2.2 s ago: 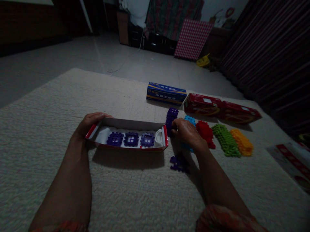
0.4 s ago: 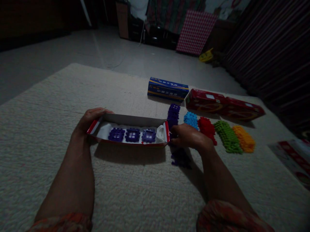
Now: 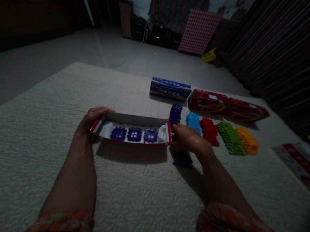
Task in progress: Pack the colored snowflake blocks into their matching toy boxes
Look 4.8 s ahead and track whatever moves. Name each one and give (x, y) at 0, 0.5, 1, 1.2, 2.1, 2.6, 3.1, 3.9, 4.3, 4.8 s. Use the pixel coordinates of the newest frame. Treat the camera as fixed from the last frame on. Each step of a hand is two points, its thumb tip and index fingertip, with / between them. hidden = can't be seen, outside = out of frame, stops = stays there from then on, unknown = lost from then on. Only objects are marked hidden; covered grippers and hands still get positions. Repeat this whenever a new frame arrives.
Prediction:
solid purple snowflake block: (174, 137) (163, 129) (147, 120) (119, 130) stops
solid purple snowflake block: hidden hidden hidden hidden hidden (174, 123) (175, 126) (174, 133) (175, 134) (166, 120)
right hand: (173, 144)/(172, 133) (171, 146)/(168, 135) (147, 129)/(147, 117) (117, 135)/(118, 125) (163, 107)/(161, 109) (176, 127)/(174, 120) (176, 131)/(175, 123) (174, 141)/(173, 135) (174, 140)/(173, 136) (164, 129)/(165, 120)

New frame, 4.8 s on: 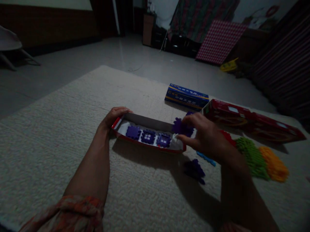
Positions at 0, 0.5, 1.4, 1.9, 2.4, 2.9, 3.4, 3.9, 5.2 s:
solid purple snowflake block: (182, 128) (149, 135) (148, 137) stops
purple snowflake block: hidden hidden (188, 132) (189, 131) (196, 131) (166, 136) (163, 139) stops
right hand: (180, 135)/(181, 127) (151, 141)/(151, 135) (194, 132)/(191, 128) (189, 130)/(187, 128) (196, 127)/(194, 126) (168, 134)/(166, 135) (166, 135)/(166, 137) (193, 120)/(190, 122) (190, 116)/(191, 117)

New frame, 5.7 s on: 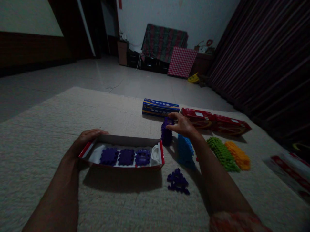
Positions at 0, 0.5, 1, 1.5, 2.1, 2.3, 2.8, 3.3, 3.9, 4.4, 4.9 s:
purple snowflake block: (168, 122) (146, 149) (145, 154) (142, 156) stops
purple snowflake block: hidden hidden hidden (166, 138) (166, 138) (166, 138) (167, 139) (168, 143) (169, 150) (170, 151) (127, 143)
right hand: (167, 126)/(167, 116) (144, 160)/(141, 147) (144, 162)/(142, 149) (146, 154)/(145, 153) (171, 139)/(168, 136) (169, 141)/(167, 136) (167, 144)/(167, 138) (171, 141)/(169, 141) (171, 153)/(168, 146) (172, 157)/(167, 150) (133, 150)/(129, 136)

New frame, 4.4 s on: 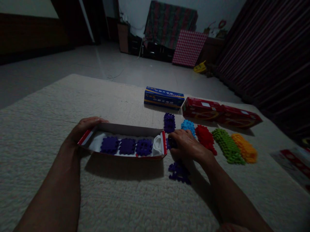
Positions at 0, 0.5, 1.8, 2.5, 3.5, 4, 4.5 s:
purple snowflake block: (172, 142) (127, 131) (110, 144) stops
purple snowflake block: hidden hidden (169, 128) (169, 128) (169, 131) (170, 137) (170, 137)
right hand: (174, 148)/(170, 141) (133, 139)/(129, 124) (183, 122)/(179, 120) (173, 129)/(171, 124) (174, 130)/(173, 129) (175, 134)/(171, 135) (169, 143)/(172, 139)

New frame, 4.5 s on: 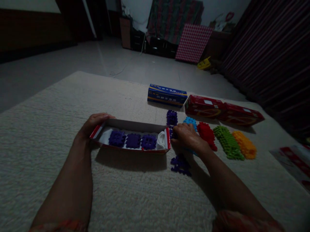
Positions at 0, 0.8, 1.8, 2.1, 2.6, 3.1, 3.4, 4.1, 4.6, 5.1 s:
purple snowflake block: (173, 133) (131, 136) (133, 141) stops
purple snowflake block: hidden hidden (172, 123) (172, 123) (172, 123) (173, 132) (177, 124) (149, 140) stops
right hand: (172, 139)/(175, 135) (132, 144)/(133, 137) (184, 114)/(180, 116) (178, 121)/(176, 117) (174, 123)/(173, 119) (174, 129)/(174, 128) (179, 120)/(179, 120) (150, 136)/(151, 136) (173, 115)/(171, 115) (175, 117)/(172, 115)

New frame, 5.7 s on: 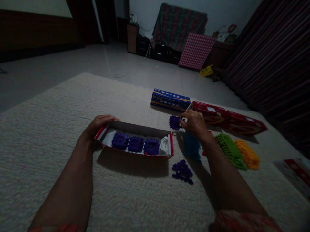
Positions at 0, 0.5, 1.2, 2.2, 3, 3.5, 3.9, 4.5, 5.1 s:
purple snowflake block: (176, 122) (136, 133) (117, 140) stops
purple snowflake block: hidden (173, 122) (173, 122) (173, 122) (176, 121) (139, 139) (137, 142) stops
right hand: (181, 119)/(180, 118) (141, 130)/(140, 131) (123, 129)/(126, 131) (175, 122)/(172, 113) (177, 122)/(173, 114) (139, 148)/(133, 135) (135, 149)/(132, 138) (178, 121)/(175, 116) (176, 124)/(174, 119)

